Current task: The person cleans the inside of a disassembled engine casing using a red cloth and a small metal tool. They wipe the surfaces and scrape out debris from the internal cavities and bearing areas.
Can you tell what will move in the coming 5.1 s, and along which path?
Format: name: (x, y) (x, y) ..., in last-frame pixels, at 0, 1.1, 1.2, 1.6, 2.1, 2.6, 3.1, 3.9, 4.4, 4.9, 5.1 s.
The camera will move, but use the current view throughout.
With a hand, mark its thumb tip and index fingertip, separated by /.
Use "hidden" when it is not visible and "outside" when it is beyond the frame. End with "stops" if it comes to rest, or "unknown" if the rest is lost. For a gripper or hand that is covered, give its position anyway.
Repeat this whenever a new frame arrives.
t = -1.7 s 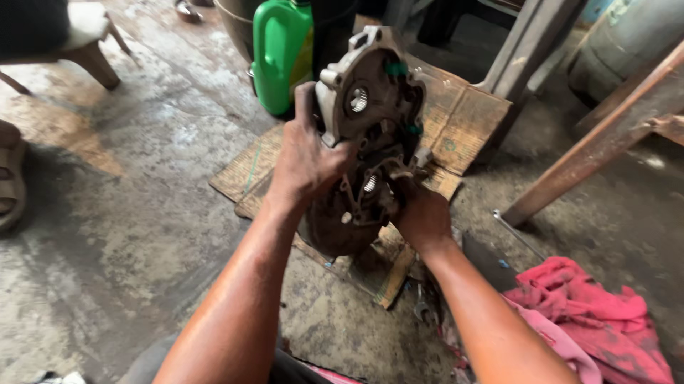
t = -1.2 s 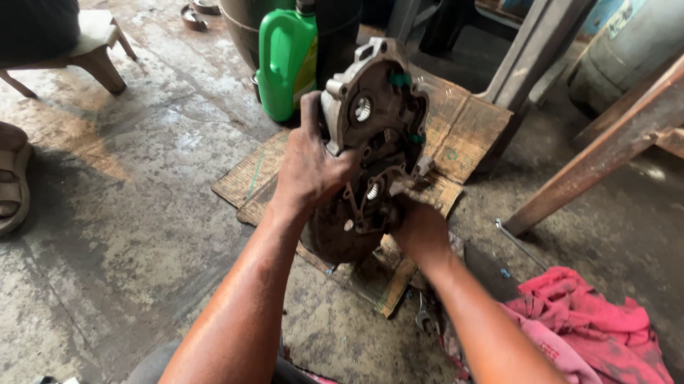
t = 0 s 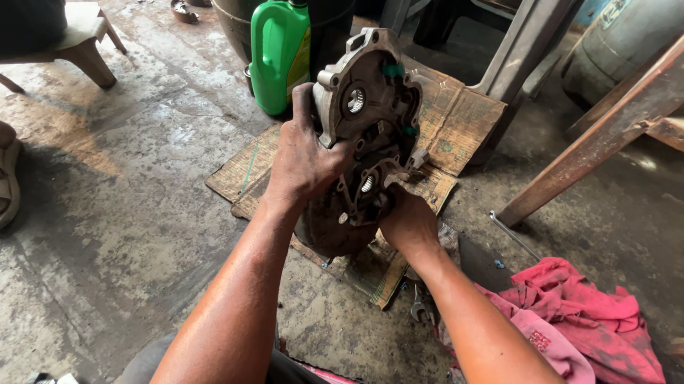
pinkish-red cloth with patterned trim: (529, 337) (529, 337) (529, 337) (529, 337) (529, 337) (528, 322) (457, 293) (469, 306) (458, 303) (427, 302) (417, 301)
right hand: (381, 200)/(381, 194) (370, 210)/(370, 211) (369, 214)/(376, 211) (371, 212)/(371, 210) (463, 249)/(468, 234) (481, 250)/(483, 232) (380, 185)/(384, 175) (377, 188)/(387, 187) (367, 196)/(373, 191) (374, 205)/(366, 203) (383, 214)/(370, 214)

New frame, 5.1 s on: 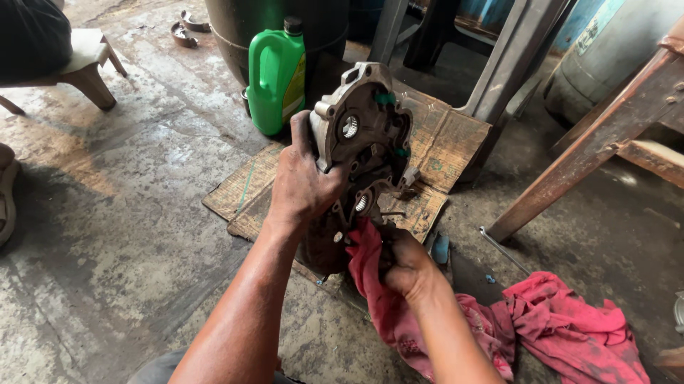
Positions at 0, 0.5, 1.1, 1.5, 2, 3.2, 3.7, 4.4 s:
small metal scraping tool: hidden hidden (382, 208) (378, 217) (378, 216) (377, 214) (376, 213) (374, 224)
right hand: (377, 229)/(365, 230) (453, 232)/(446, 230) (380, 209)/(379, 197) (380, 216)/(379, 200) (378, 214)/(379, 205) (375, 220)/(380, 214) (374, 224)/(378, 210) (371, 220)/(372, 215)

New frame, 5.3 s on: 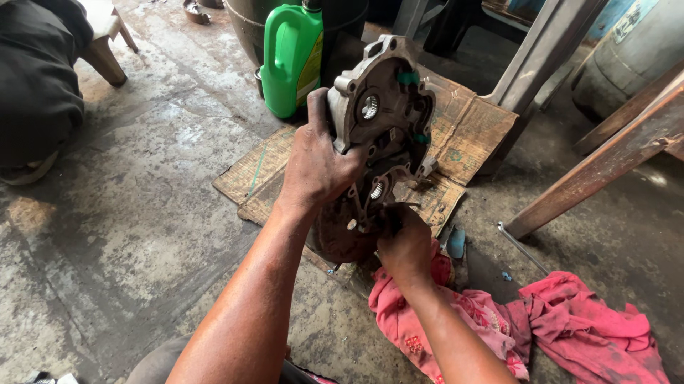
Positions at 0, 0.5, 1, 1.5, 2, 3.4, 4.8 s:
small metal scraping tool: (390, 219) (388, 220) (390, 222) (390, 222) (394, 226) (400, 206) (400, 205)
right hand: (387, 207)/(389, 204) (380, 212)/(381, 211) (382, 215)/(381, 217) (379, 216)/(381, 218) (383, 218)/(381, 217) (405, 203)/(405, 199) (406, 202)/(404, 188)

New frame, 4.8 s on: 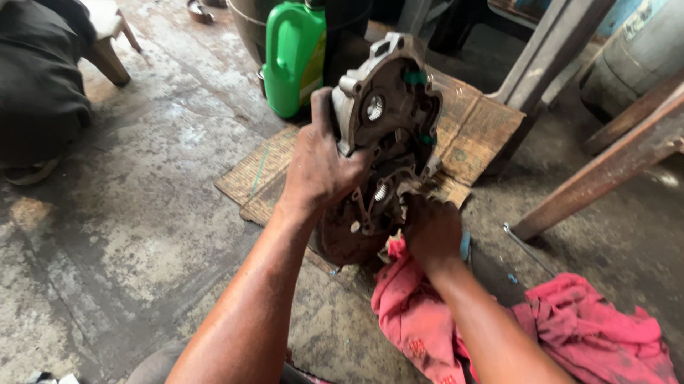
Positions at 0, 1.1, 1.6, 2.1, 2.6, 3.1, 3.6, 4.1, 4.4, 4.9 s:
pinkish-red cloth with patterned trim: (427, 322) (427, 322) (427, 322) (427, 322) (431, 283) (440, 293) (447, 292) (461, 300) (449, 299) (445, 295)
right hand: (411, 202)/(408, 188) (399, 208)/(403, 194) (398, 203)/(400, 192) (437, 213)/(441, 199) (411, 204)/(419, 192) (379, 201)/(384, 197) (383, 239)/(390, 219) (366, 251)/(373, 223) (378, 247)/(375, 227) (379, 244)/(388, 227)

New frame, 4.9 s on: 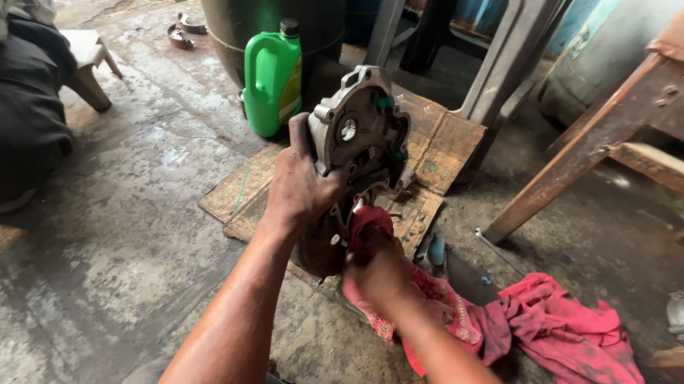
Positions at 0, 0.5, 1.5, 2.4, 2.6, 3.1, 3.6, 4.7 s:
grey metal engine casing: (352, 172) (346, 174) (357, 173) (382, 153) (381, 154) (377, 152) (372, 158) (364, 158)
pinkish-red cloth with patterned trim: (417, 299) (410, 326) stops
left hand: (348, 152)/(311, 113) (342, 155)/(307, 117) (351, 216)/(299, 118) (372, 194)/(345, 89) (371, 193)/(340, 88) (366, 196)/(336, 91) (360, 190)/(323, 93) (356, 184)/(314, 90)
right hand: (357, 256)/(365, 239) (412, 334)/(409, 310) (386, 245)/(382, 239) (381, 224)/(376, 219) (380, 231)/(375, 224) (376, 233)/(376, 226) (376, 242)/(370, 229) (374, 244)/(366, 226)

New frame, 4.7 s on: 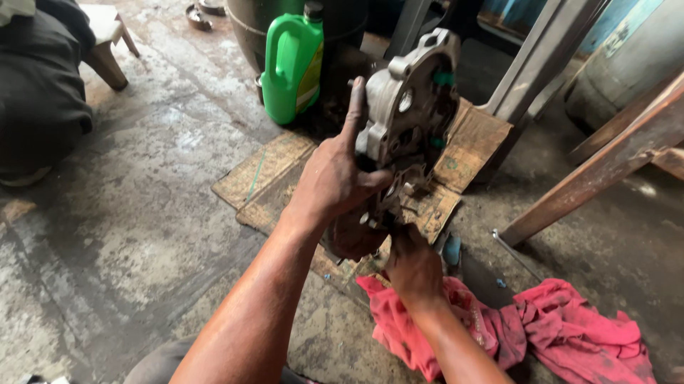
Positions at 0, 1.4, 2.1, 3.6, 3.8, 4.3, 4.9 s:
left hand: (384, 175)/(349, 73) (378, 176)/(337, 76) (379, 180)/(338, 78) stops

